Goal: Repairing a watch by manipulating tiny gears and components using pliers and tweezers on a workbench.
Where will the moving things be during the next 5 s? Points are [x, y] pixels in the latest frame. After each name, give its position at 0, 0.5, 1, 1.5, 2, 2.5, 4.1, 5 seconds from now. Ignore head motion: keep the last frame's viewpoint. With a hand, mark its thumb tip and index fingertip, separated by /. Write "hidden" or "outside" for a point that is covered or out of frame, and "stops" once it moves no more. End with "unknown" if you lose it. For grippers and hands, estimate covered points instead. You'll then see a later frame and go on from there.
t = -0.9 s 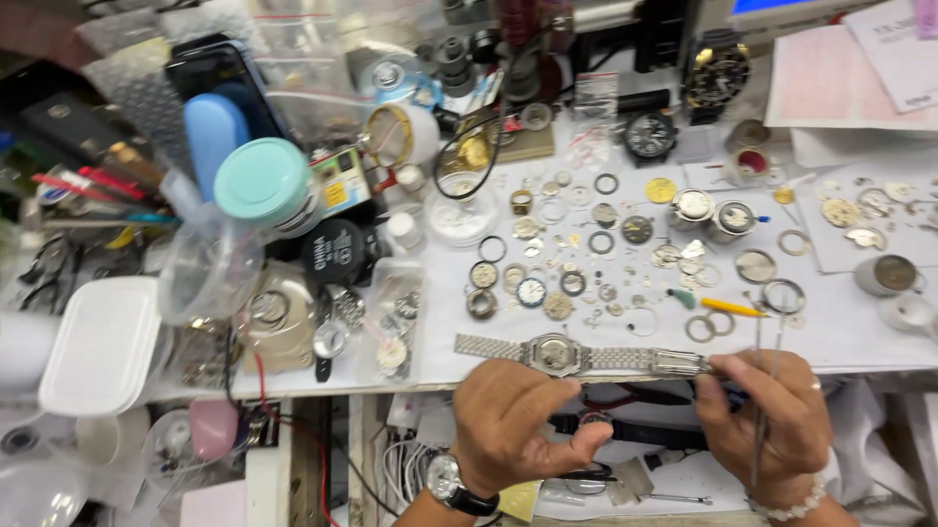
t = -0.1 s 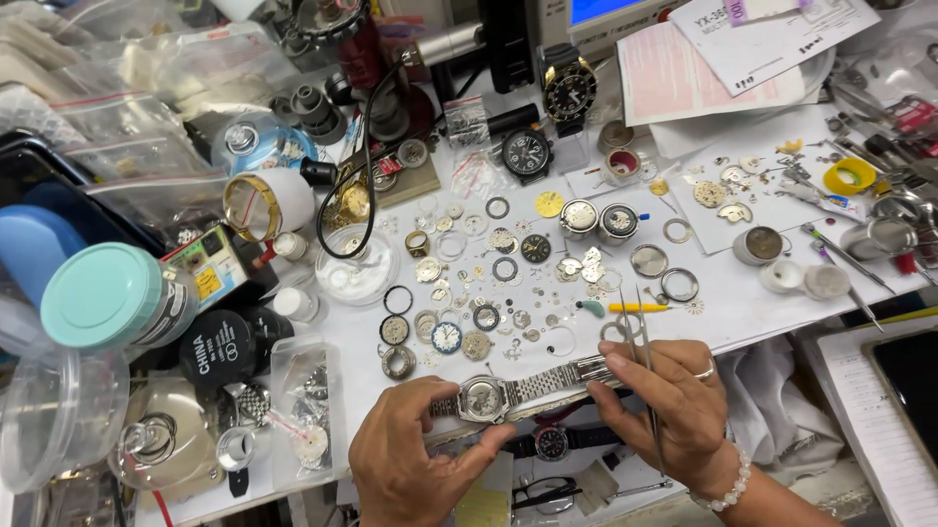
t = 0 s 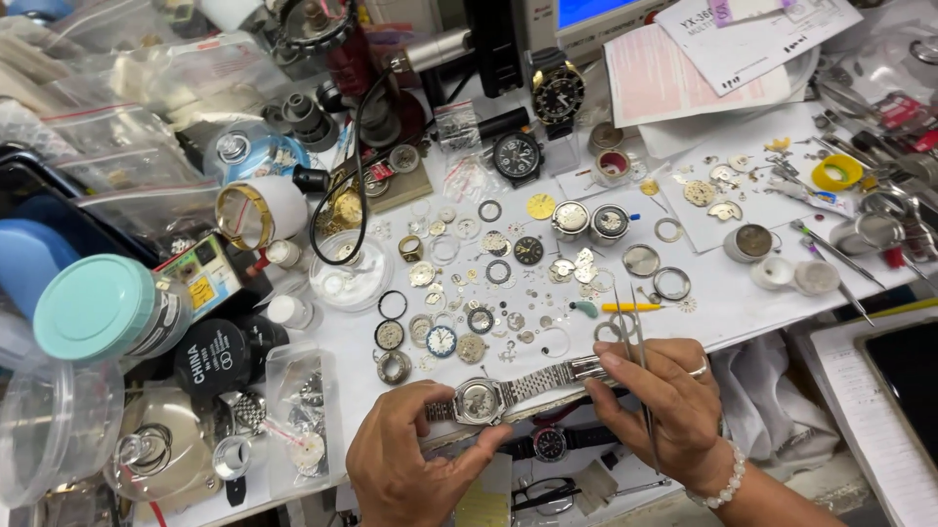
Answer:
metal tweezers: [639, 373] [645, 384] [619, 383] [626, 378] [632, 381] [881, 212] hidden outside
stack of paper receipts: [718, 56] [718, 56] [718, 56] [718, 56] [718, 56] [718, 56] outside outside
silver metal-band wristwatch: [476, 401] [478, 393] [474, 394] [465, 393] [469, 389] [477, 388] [454, 371] [474, 377]
left hand: [506, 419]/[438, 393] [522, 406]/[441, 357] [499, 430]/[441, 357] [486, 414]/[424, 354] [488, 420]/[430, 347] [514, 414]/[445, 360] [480, 422]/[423, 343] [508, 422]/[448, 360]
right hand: [591, 376]/[609, 357] [603, 370]/[614, 362] [594, 388]/[592, 377] [601, 391]/[602, 373] [604, 392]/[604, 376] [797, 230]/[809, 181] outside outside

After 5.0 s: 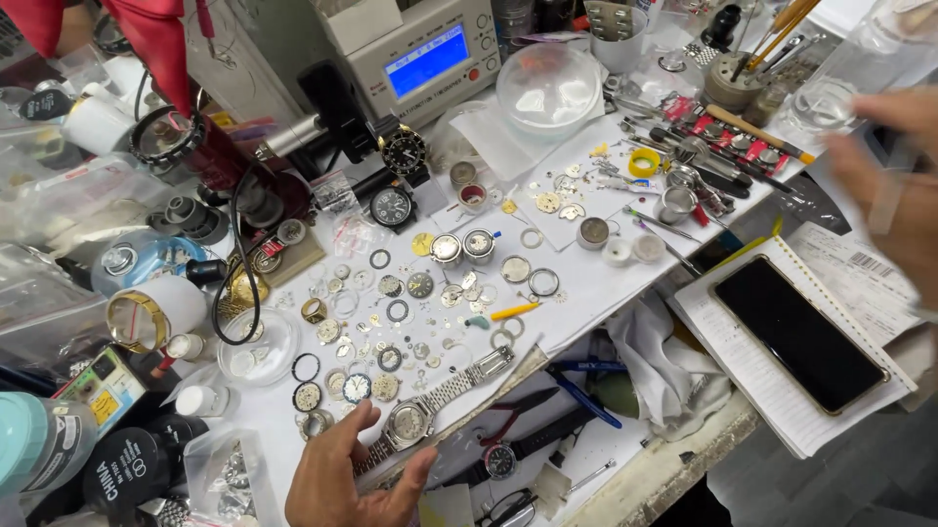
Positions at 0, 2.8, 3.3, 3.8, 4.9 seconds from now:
white tissue sheet: [506, 143] [506, 143] [506, 143] [506, 143] [563, 84]
left hand: [431, 443]/[363, 402] [400, 395]/[363, 362] unknown

